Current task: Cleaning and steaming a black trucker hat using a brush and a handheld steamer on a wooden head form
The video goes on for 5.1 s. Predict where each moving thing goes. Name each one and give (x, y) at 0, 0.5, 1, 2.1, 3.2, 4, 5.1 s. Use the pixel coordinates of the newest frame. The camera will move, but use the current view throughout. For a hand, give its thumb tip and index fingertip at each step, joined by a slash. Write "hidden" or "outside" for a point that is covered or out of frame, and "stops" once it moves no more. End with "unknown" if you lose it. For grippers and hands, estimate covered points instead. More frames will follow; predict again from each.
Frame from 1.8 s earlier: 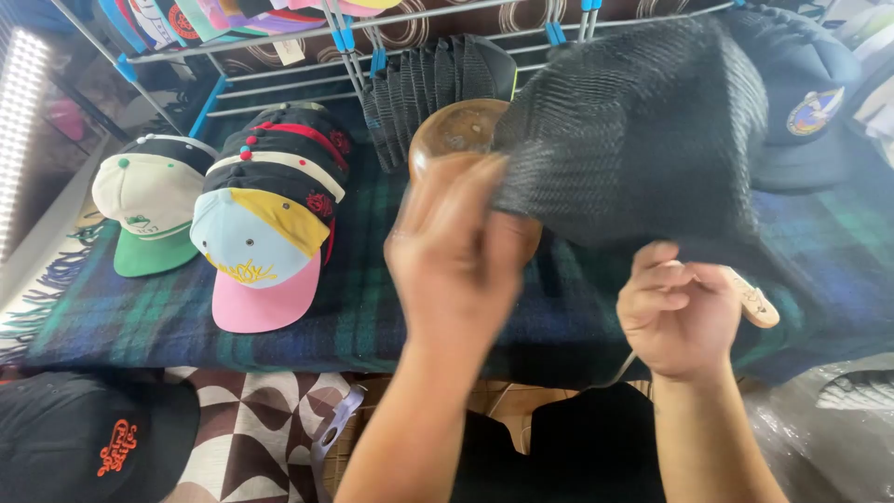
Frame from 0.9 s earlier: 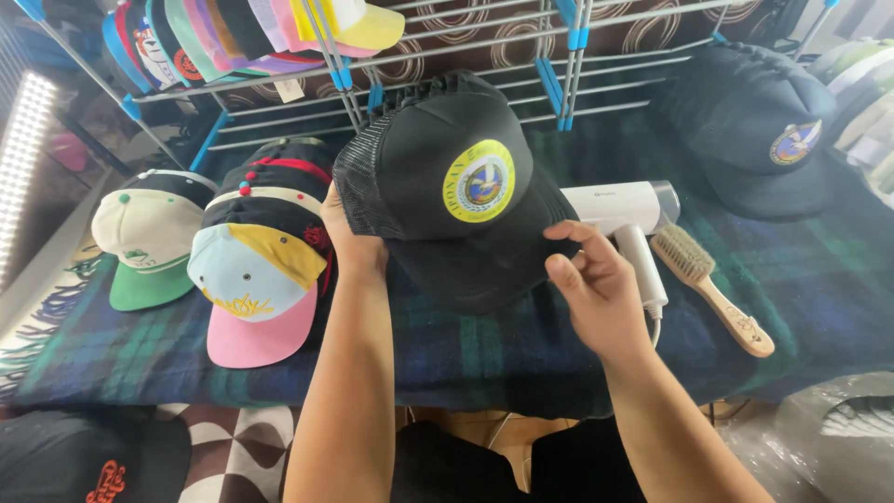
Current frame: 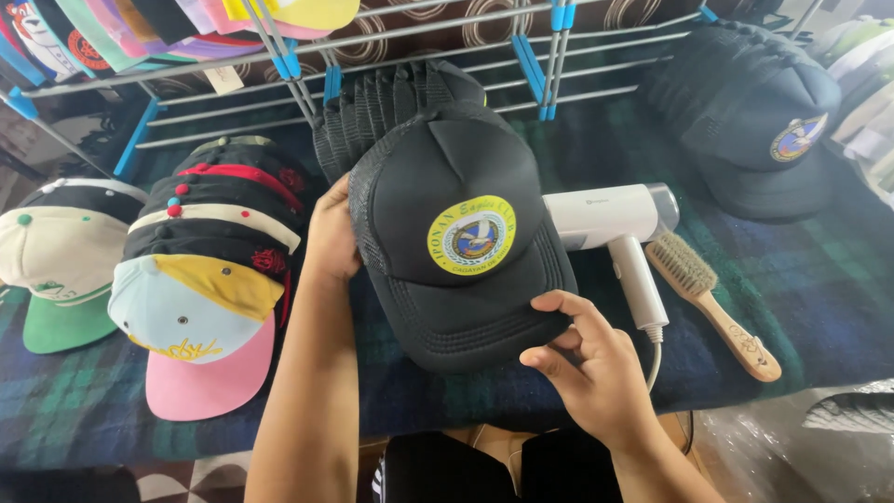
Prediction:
black trucker hat with yellow round logo: (461, 235) (466, 231) (457, 258) (468, 273) (465, 258) (465, 259) (459, 252)
left hand: (377, 199)/(384, 173) (349, 190)/(346, 151) (371, 197)/(389, 163) (428, 176)/(445, 155) (386, 156)/(413, 149) (372, 186)/(404, 164) (371, 254)/(371, 228)
right hand: (522, 352)/(537, 307) (681, 241)/(650, 241) (498, 178)/(482, 145) (482, 145)/(465, 89) (507, 166)/(479, 146) (524, 171)/(490, 151) (539, 190)/(512, 181)

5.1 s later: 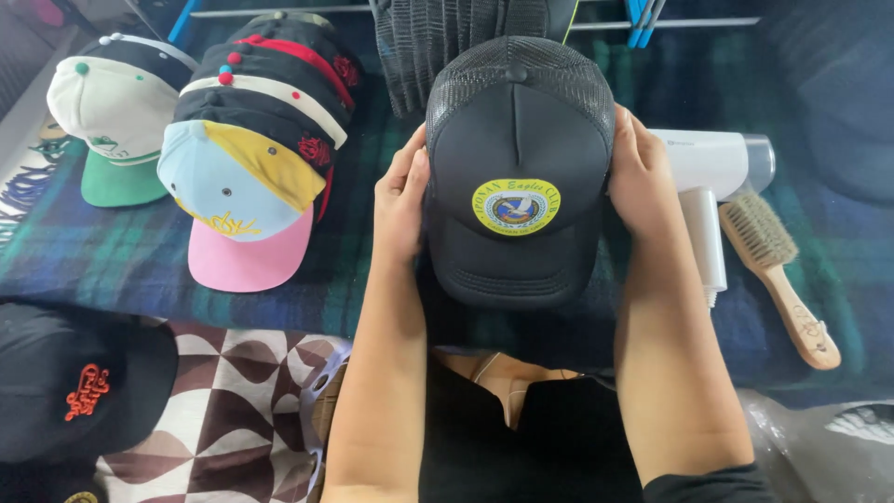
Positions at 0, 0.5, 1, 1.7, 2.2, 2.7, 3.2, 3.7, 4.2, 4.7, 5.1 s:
black trucker hat with yellow round logo: (517, 170) (522, 171) (517, 176) (519, 169) (519, 176) (502, 186) (514, 177) (508, 176) (516, 175) (513, 175) (521, 171)
wooden bristle brush: (778, 277) (778, 277) (778, 277) (778, 277) (764, 269) (792, 257) (715, 242) (613, 224) (623, 230) (626, 230) (636, 219)
left hand: (424, 155)/(427, 128) (441, 213)/(426, 168) (435, 213)/(420, 170) (441, 214)/(429, 171) (445, 226)/(432, 181) (446, 253)/(429, 181) (416, 215)/(434, 212) (461, 244)/(451, 232) (439, 212)/(461, 222) (427, 215)/(440, 222) (436, 208)/(459, 220)
right hand: (622, 112)/(592, 99) (608, 182)/(607, 208) (602, 192)/(601, 218) (601, 180)/(594, 203) (734, 290)/(767, 238) (790, 276)/(820, 228) (759, 241)/(746, 186) (587, 227)/(604, 204) (593, 238)/(636, 191) (583, 251)/(648, 194) (618, 228)/(658, 188)

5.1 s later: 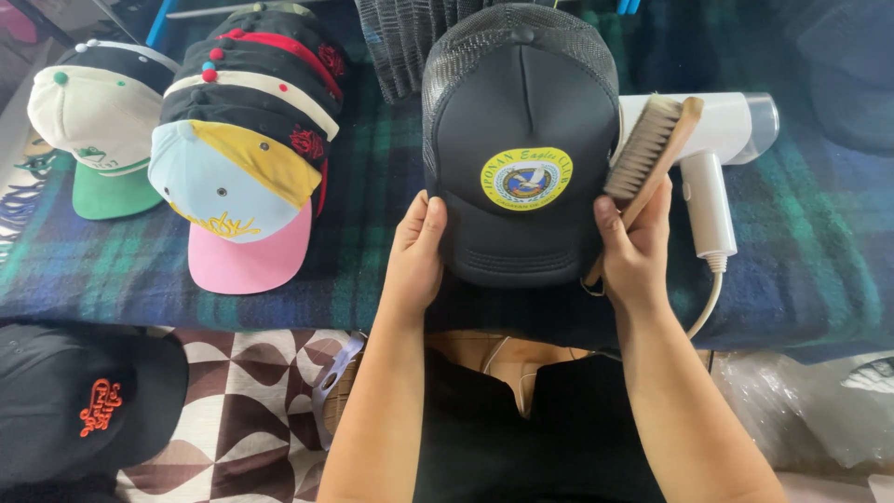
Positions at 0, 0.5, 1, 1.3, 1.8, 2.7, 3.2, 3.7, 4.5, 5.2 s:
black trucker hat with yellow round logo: (521, 148) (520, 155) (514, 149) (508, 156) (511, 151) (496, 174) (488, 176) (504, 164) (515, 166) (515, 157)
wooden bristle brush: (643, 189) (635, 193) (714, 152) (535, 93) outside (370, 85) outside (714, 38) (510, 37) (651, 83)
left hand: (437, 192)/(461, 203) (443, 203)/(462, 193) (433, 206)/(459, 214) (433, 207)/(432, 237) (439, 214)/(454, 221) (457, 248)/(458, 228) (445, 256)/(453, 231) (459, 245)/(461, 216) (474, 242)/(467, 221) (470, 235)/(467, 223)
right hand: (624, 200)/(663, 155) (595, 202)/(627, 163) (704, 195)/(737, 69) (659, 89)/(554, 55) outside (436, 46)/(438, 30) outside (783, 43)/outside (576, 23)/(513, 5) (674, 113)/(663, 54)

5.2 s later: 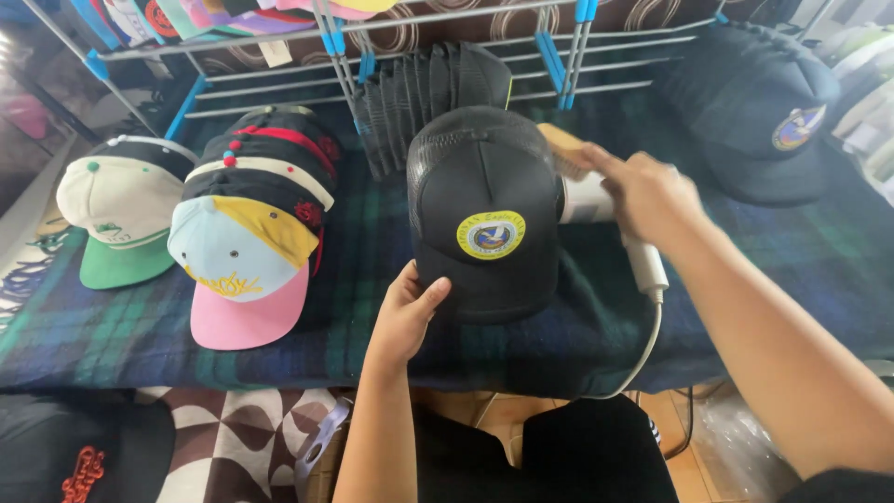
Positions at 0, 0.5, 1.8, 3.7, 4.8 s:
wooden bristle brush: (580, 156) (515, 97) (588, 283) (522, 159) (513, 236)
left hand: (453, 275)/(450, 266) (447, 279)/(447, 256) (447, 279)/(447, 259) (425, 276)/(426, 263) (427, 273)/(442, 259)
right hand: (603, 177)/(588, 137) (544, 124)/(527, 86) (586, 335)/(602, 285) (595, 181)/(524, 158) (552, 255)/(510, 236)

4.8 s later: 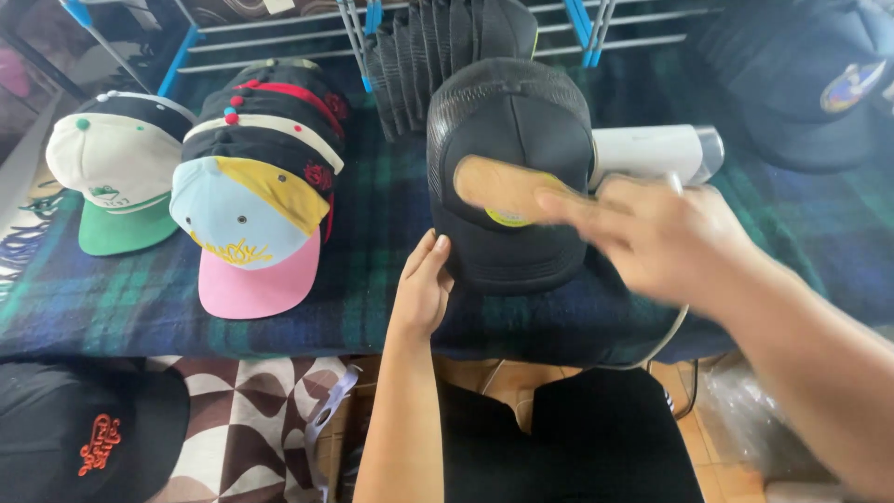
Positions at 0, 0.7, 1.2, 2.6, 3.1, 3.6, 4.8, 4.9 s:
wooden bristle brush: (545, 200) (558, 69) (696, 259) (560, 294) (515, 281) (479, 262) (761, 253) (769, 248)
left hand: (444, 240)/(459, 226) (444, 231)/(465, 215) (436, 230)/(435, 220) (410, 249)/(458, 230) (393, 254)/(455, 230) (384, 259)/(455, 230) (379, 268)/(447, 240) (381, 268)/(448, 239)
right hand: (587, 220)/(542, 199) (602, 103)/(570, 68) (711, 297)/(711, 253) (594, 339)/(583, 307) (575, 301)/(530, 275) (552, 284)/(488, 253) (776, 275)/(776, 255) (778, 268)/(786, 242)

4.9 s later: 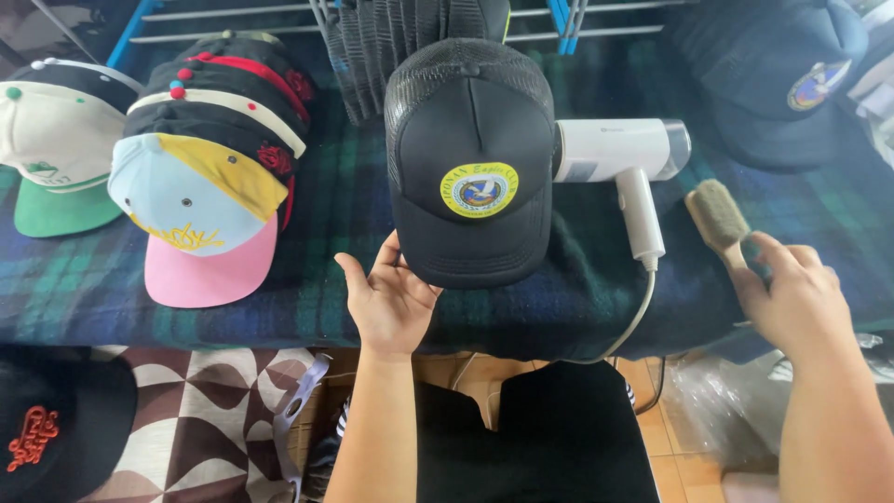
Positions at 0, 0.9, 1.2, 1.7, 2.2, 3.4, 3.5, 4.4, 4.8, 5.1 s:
black trucker hat with yellow round logo: (469, 163) (472, 174) (471, 181) (476, 183) (477, 182) (466, 216) (466, 198) (473, 180) (476, 187) (475, 191)
white handheld steamer: (622, 155) (688, 82) (584, 29) outside outside (264, 158) (284, 116) outside outside outside
left hand: (338, 257)/(409, 228) (371, 248)/(419, 228) (384, 247)/(421, 224) (410, 203)/(408, 213) (433, 226)/(422, 227) (436, 232)/(426, 222) (434, 231)/(420, 231) (429, 224)/(419, 225) stops
right hand: (737, 264)/(747, 239) (692, 224)/(751, 134) (650, 185)/(664, 77) (497, 95)/outside outside (270, 124)/(288, 132) (246, 66)/(277, 79) outside outside outside

